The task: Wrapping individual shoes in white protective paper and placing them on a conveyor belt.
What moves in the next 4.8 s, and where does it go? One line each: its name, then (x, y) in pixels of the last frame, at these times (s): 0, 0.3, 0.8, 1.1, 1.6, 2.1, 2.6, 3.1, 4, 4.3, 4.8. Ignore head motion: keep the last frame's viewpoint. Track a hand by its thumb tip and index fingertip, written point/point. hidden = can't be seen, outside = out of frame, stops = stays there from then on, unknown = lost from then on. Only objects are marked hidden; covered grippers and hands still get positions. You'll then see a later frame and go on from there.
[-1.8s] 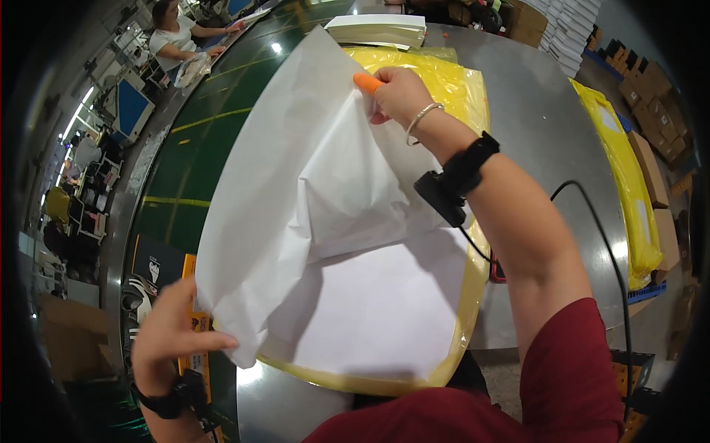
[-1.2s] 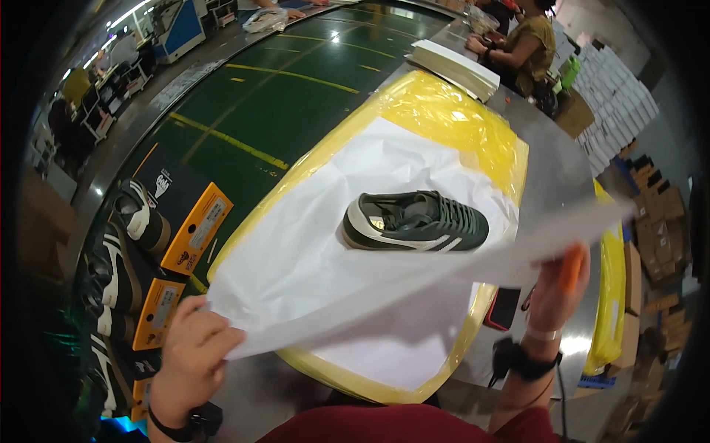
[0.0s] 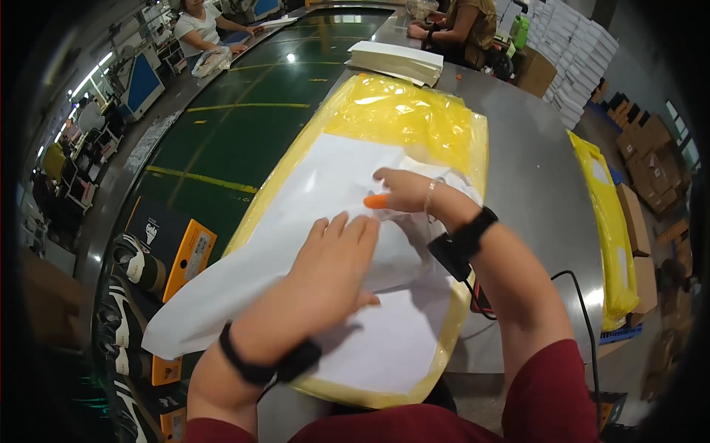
dark green sneaker with white stripes: (139, 262) (139, 262) (139, 262) (139, 262) (139, 262) (139, 262) (139, 262) (139, 262) (136, 262) (121, 256) (361, 273)
white wrapping paper sheet: (333, 238) (352, 241) (327, 290) (339, 287) (357, 259) (327, 344) (346, 290) (303, 289) (165, 199) stops
white wrapping paper sheet: hidden hidden hidden hidden hidden hidden hidden hidden (315, 304) (339, 309) (357, 321)
left hand: (354, 296)/(351, 230) (363, 275)/(362, 235) (270, 250)/(293, 259) (345, 271)/(312, 257) (308, 316)/(318, 251) (303, 394)/(332, 342) (310, 350)/(322, 267) (316, 322)/(318, 248) (149, 247)/(141, 253) (110, 238)/(112, 234) (301, 277)/(307, 265)
right hand: (372, 207)/(382, 185) (383, 272)/(370, 229) (365, 337)/(347, 294) (350, 307)/(344, 279) (413, 306)/(390, 302) (351, 366)/(353, 314) (371, 194)/(389, 177) (360, 326)/(341, 315) (388, 397)/(381, 380) (402, 404)/(404, 391) (398, 399)/(395, 392)

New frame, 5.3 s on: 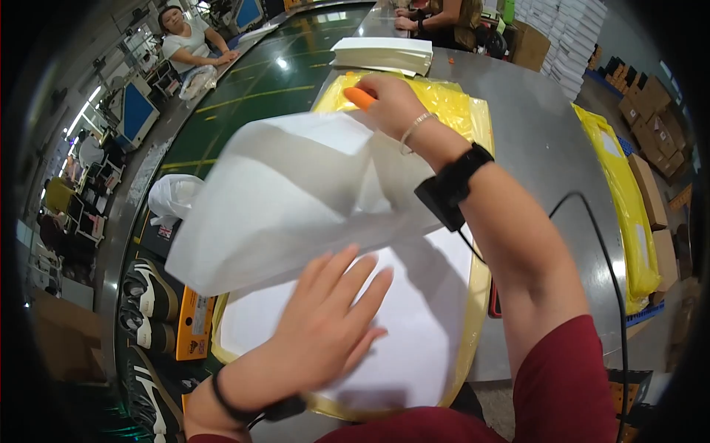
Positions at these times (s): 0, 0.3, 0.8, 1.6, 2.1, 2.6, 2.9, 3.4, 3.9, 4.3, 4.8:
dark green sneaker with white stripes: (152, 291) (152, 291) (152, 291) (152, 291) (152, 291) (152, 291) (152, 291) (152, 291) (148, 264) (121, 267) (349, 281)
white wrapping paper sheet: (305, 199) (312, 218) (301, 258) (349, 238) (330, 354) (332, 309) (325, 299) (182, 231) (159, 216) stops
white wrapping paper sheet: hidden hidden hidden hidden hidden hidden hidden (324, 305) (324, 305) (333, 329) (342, 339)
left hand: (374, 333)/(389, 273) (329, 246)/(327, 188) (235, 270)/(251, 259) (294, 290)/(294, 230) (294, 396)/(319, 352) (306, 378)/(303, 301) (314, 346)/(283, 251) (174, 254)/(173, 235) (171, 251)/(157, 252) (104, 266)/(109, 260) (282, 318)/(287, 308)
right hand: (351, 100)/(357, 96) (354, 247)/(330, 184) (363, 291)/(339, 246) (340, 325)/(336, 296) (384, 334)/(398, 279) (335, 232)/(356, 211) (333, 265)/(330, 261) (383, 341)/(368, 327) (377, 365)/(364, 344) (399, 422)/(396, 407) (391, 410)/(388, 402)

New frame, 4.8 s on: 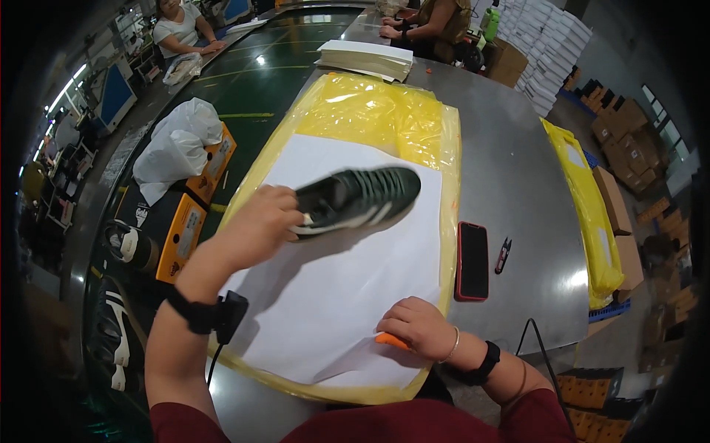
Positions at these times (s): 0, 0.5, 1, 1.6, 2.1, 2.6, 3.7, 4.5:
dark green sneaker with white stripes: (131, 245) (131, 245) (131, 245) (131, 245) (131, 245) (131, 245) (131, 245) (144, 217)
white wrapping paper sheet: (338, 266) (296, 181) (273, 210) (315, 270) (342, 219) (315, 317) (305, 237) (165, 150)
left hand: (286, 237)/(294, 224) (370, 284)/(384, 224) (347, 228)/(339, 183) (299, 220)/(297, 247) (287, 276)/(283, 198) (286, 372)/(310, 308) (294, 279)/(287, 201) (161, 212)/(148, 213)
right hand: (386, 340)/(383, 330) (348, 94)/(354, 96) (347, 216)/(331, 166) (335, 291)/(301, 240) (325, 317)/(320, 286) (349, 302)/(355, 258) (357, 280)/(335, 268) (387, 350)/(380, 341)

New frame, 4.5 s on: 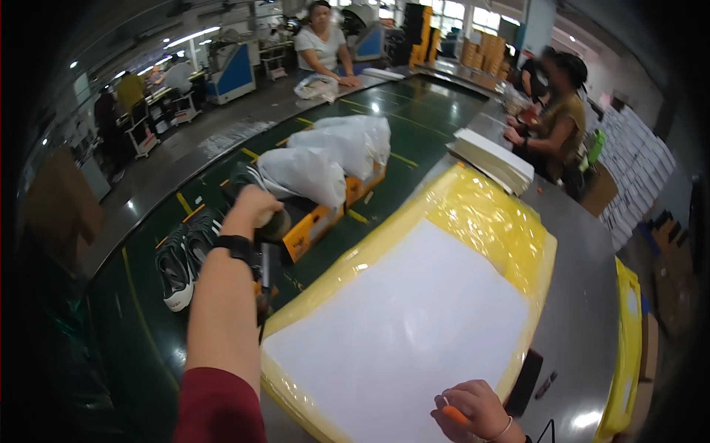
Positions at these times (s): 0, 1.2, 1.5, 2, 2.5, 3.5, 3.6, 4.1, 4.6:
white wrapping paper sheet: (399, 332) (445, 244) (423, 262) (387, 308) (416, 315) (398, 362) (397, 347) (395, 335) (296, 180)
left hand: (280, 207)/(263, 200) (460, 343)/(489, 305) (443, 310)/(451, 258) (350, 274)/(355, 271) (381, 349)/(395, 286) (354, 385)/(379, 325) (349, 391)/(389, 324) (373, 370)/(413, 300) (295, 174)/(291, 179)
right hand: (450, 408)/(447, 399) (508, 190)/(509, 183) (469, 305)/(481, 253) (432, 356)/(434, 311) (401, 316)/(412, 277) (411, 337)/(415, 336) (424, 302)/(434, 297) (436, 341)/(420, 333) (429, 394)/(420, 385)

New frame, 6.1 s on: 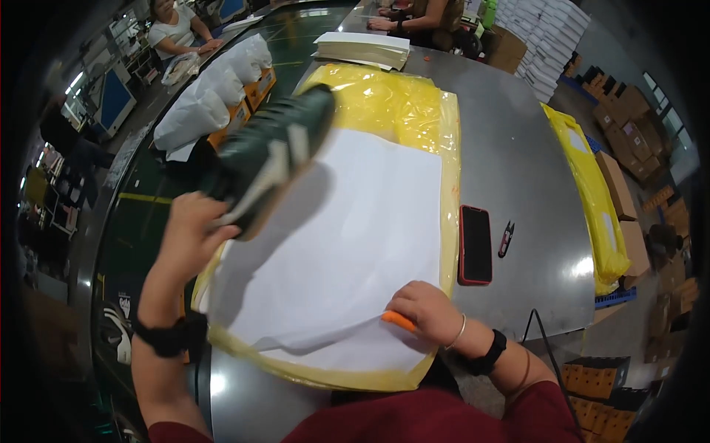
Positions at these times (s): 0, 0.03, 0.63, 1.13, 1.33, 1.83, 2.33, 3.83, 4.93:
dark green sneaker with white stripes: (270, 158) (299, 154) hidden hidden hidden hidden hidden hidden hidden
dark green sneaker with white stripes: (118, 332) (118, 332) (118, 332) (118, 332) (118, 332) (118, 332) (118, 332) (118, 332) (94, 278)
white wrapping paper sheet: (333, 249) (335, 247) (309, 150) (274, 169) (278, 211) (314, 208) (324, 286) (183, 248) (125, 264)
white wrapping paper sheet: hidden hidden hidden hidden hidden hidden hidden (289, 293) (321, 292)
left hand: (225, 236)/(222, 220) (249, 223)/(249, 207) (356, 253)/(378, 192) (321, 250)/(300, 191) (238, 214)/(233, 210) (299, 254)/(295, 191) (287, 320)/(299, 273) (232, 271)/(180, 224) (91, 305)/(90, 293)
right hand: (390, 319)/(393, 312) (388, 320)/(392, 313) (354, 89)/(361, 84) (360, 199)/(341, 154) (341, 249)/(319, 198) (313, 208)/(314, 168) (430, 195)/(394, 203) (347, 272)/(327, 267) (385, 359)/(387, 352)

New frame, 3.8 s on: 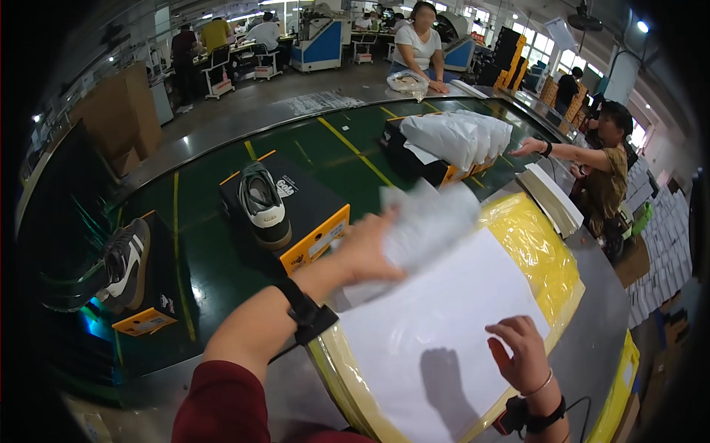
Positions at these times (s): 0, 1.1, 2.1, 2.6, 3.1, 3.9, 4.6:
dark green sneaker with white stripes: (264, 205) (286, 153) hidden hidden hidden hidden hidden
white wrapping paper sheet: (416, 233) (343, 178) stops
white wrapping paper sheet: (444, 327) (441, 343) (480, 266) (433, 265) (440, 323) (415, 373) (449, 316)
left hand: (400, 275)/(392, 207) (265, 164)/(268, 156) (486, 300)/(525, 269) (408, 290)/(389, 254) (461, 289)/(432, 285) (362, 383)/(408, 353) (414, 328)/(466, 265)
right hand: (494, 343)/(491, 330) (432, 421)/(438, 417) (541, 310)/(553, 302) (475, 335)/(489, 292) (455, 332)/(464, 295) (459, 380)/(487, 358) (515, 299)/(512, 293)

